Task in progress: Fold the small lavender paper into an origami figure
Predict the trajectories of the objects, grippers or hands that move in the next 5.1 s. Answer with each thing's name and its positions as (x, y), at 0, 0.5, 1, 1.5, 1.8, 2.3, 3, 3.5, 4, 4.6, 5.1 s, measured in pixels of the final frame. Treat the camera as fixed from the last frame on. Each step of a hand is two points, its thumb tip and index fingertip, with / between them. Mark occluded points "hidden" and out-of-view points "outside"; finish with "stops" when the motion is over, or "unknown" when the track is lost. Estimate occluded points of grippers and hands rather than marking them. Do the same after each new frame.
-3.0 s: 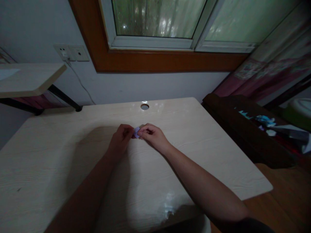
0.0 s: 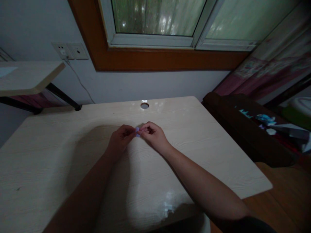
left hand: (136, 134)/(133, 131) (134, 131)/(129, 126) (136, 133)/(131, 131) (137, 134)/(134, 130) (138, 135)/(134, 129) (137, 135)/(134, 127) (139, 138)/(137, 129) (139, 137)/(137, 129) (137, 135)/(138, 128) (137, 134)/(135, 126) (136, 133)/(135, 125)

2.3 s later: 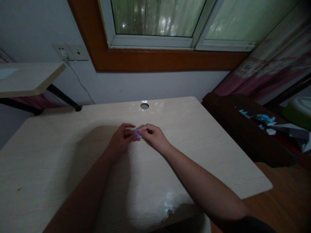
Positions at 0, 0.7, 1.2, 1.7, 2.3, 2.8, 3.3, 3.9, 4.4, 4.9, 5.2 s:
left hand: (137, 135)/(134, 127) (139, 138)/(137, 129) (139, 138)/(137, 129) (138, 135)/(138, 129) (137, 134)/(135, 127) (136, 134)/(136, 125) (138, 135)/(136, 126) (139, 139)/(138, 127) (138, 135)/(135, 125) (136, 133)/(135, 131) (137, 133)/(135, 134)

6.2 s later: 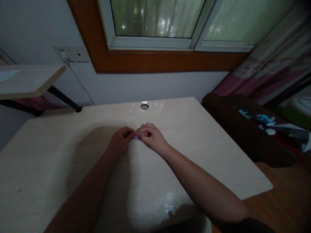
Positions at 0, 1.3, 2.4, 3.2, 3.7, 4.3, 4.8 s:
small lavender folded paper: (136, 137) (137, 131) (137, 137) (140, 131) (138, 134) stops
right hand: (138, 135)/(138, 136) (140, 131)/(140, 133) (139, 134)/(139, 136) (143, 129)/(144, 131) (140, 133)/(140, 134) stops

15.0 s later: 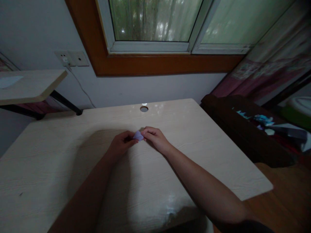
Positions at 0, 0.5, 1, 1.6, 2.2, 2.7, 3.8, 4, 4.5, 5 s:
left hand: (138, 141)/(136, 140) (138, 140)/(136, 139) (137, 139)/(135, 130) (135, 138)/(135, 133) (133, 136)/(132, 132) (134, 136)/(132, 132) (135, 136)/(134, 134) stops

